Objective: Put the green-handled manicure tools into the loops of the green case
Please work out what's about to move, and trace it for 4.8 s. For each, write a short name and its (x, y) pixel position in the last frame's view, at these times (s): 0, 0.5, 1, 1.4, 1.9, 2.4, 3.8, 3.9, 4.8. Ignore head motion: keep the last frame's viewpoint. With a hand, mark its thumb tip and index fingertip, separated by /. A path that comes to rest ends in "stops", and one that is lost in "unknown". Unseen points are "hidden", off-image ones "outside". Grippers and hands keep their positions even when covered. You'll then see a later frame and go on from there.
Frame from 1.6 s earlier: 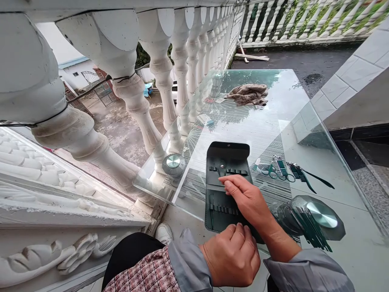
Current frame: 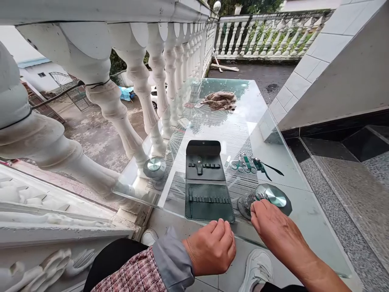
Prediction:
green-handled nail file: hidden hidden hidden hidden (265, 200) (245, 201) (233, 197) (230, 190) (196, 186)
left hand: (231, 248)/(234, 235) (232, 246)/(236, 235) (234, 245)/(237, 233) (234, 245)/(238, 233) (233, 245)/(238, 234) (237, 227)/(237, 222) (224, 223)/(223, 227) (223, 230)/(226, 223) (217, 235)/(219, 220)
right hand: (257, 213)/(256, 221) (280, 200)/(277, 197) (268, 204)/(269, 208) (266, 206)/(267, 212) (266, 201)/(261, 195) (244, 199)/(245, 200) (238, 185)/(238, 180) (235, 178)/(237, 173) (197, 178)/(195, 175)

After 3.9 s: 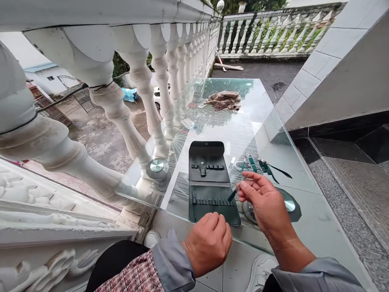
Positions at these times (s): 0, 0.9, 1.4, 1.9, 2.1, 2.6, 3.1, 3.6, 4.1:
green-handled nail file: (234, 193) (199, 188) (197, 191) (196, 194) (196, 198) (197, 203) stops
left hand: (227, 235)/(230, 227) (220, 239)/(223, 223) (220, 237)/(223, 223) (221, 235)/(222, 224) (221, 237)/(222, 224) (222, 238)/(222, 225) (230, 258)/(234, 241) (231, 243)/(238, 232) (234, 240)/(239, 230)
right hand: (239, 181)/(241, 175) (200, 180)/(197, 176) (197, 181)/(194, 178) (194, 183)/(193, 186) (197, 187)/(194, 190) (199, 190)/(195, 192) (237, 178)/(235, 170) (277, 209)/(280, 214) (277, 214)/(279, 221)

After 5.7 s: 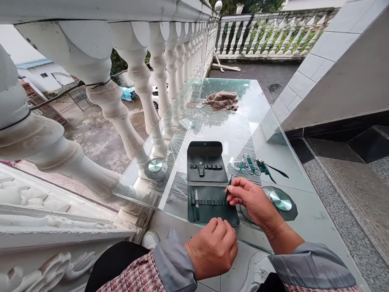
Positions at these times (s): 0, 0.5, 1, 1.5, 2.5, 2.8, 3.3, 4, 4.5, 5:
green-handled cuticle knife: (229, 188) (203, 190) (201, 192) (201, 194) (200, 203) stops
right hand: (226, 186)/(230, 187) (204, 181)/(206, 183) (202, 184)/(201, 186) (203, 188)/(204, 193) (202, 187)/(196, 188) (202, 190)/(196, 192) (203, 188)/(196, 185) (269, 202)/(268, 205) (272, 200)/(269, 200) (251, 196)/(250, 201)

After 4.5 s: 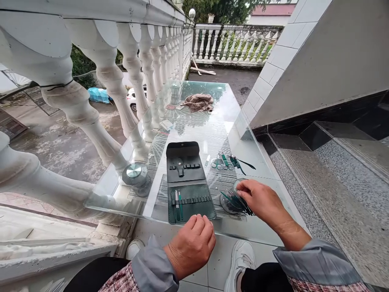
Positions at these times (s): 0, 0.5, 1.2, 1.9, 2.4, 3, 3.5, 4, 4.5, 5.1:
slim green manicure tool: hidden hidden hidden hidden hidden (200, 191) (187, 190) (182, 190) stops
left hand: (209, 237)/(213, 226) (211, 238)/(213, 226) (210, 238)/(213, 227) (210, 240)/(212, 227) (211, 241)/(213, 227) (211, 241)/(212, 228) (211, 243)/(212, 229) stops
right hand: (242, 192)/(239, 193) (225, 191)/(225, 196) (218, 188)/(218, 191) (217, 188)/(212, 192) (217, 181)/(210, 180) (204, 177)/(204, 178) (189, 177)/(189, 176) (186, 176)/(187, 172) (183, 179)/(182, 174) (182, 178)/(183, 177)

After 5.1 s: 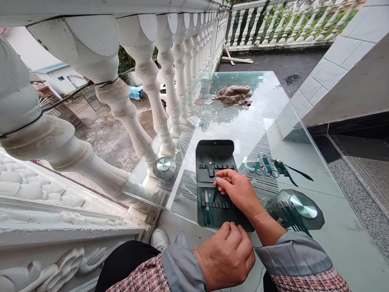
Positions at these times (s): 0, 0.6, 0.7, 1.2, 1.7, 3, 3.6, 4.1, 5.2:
slim green manicure tool: (215, 192) (214, 198) (214, 199) (214, 204) stops
green-handled cuticle pusher: (271, 238) (271, 238) (271, 238) (271, 238) (271, 238) (276, 229) (259, 230) (244, 208) (220, 192)
left hand: (250, 258)/(249, 241) (249, 256)/(249, 242) (249, 256)/(248, 242) (249, 256)/(247, 247) (247, 254)/(250, 238) (250, 253)/(252, 240) (242, 224)/(242, 237) (232, 207)/(230, 217) (243, 252)/(244, 236)
right hand: (216, 178)/(215, 176) (212, 183)/(209, 187) (213, 185)/(209, 189) (217, 192)/(210, 196) (250, 179)/(242, 170) (281, 223)/(281, 230) (271, 222)/(266, 227) (257, 206)/(249, 195) (220, 180)/(223, 183)

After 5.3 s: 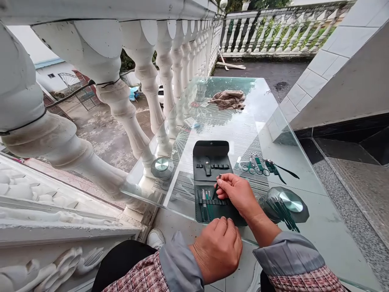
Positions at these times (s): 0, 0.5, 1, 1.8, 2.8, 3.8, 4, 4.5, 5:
green-handled cuticle pusher: (216, 189) (214, 190) (214, 193) (212, 199) (213, 201) stops
left hand: (238, 244)/(239, 230) (236, 244)/(237, 230) (238, 243)/(238, 229) (237, 244)/(237, 230) (239, 248)/(238, 230) (238, 250)/(238, 231) (238, 248)/(238, 232) (244, 244)/(247, 230) (247, 239)/(251, 228)
right hand: (215, 179)/(217, 181) (213, 181)/(216, 187) (213, 183)/(217, 191) (213, 192)/(217, 198) (225, 194)/(214, 194) (229, 192)/(214, 184) (252, 181)/(242, 168) (306, 201)/(299, 198) (297, 216)/(304, 222)

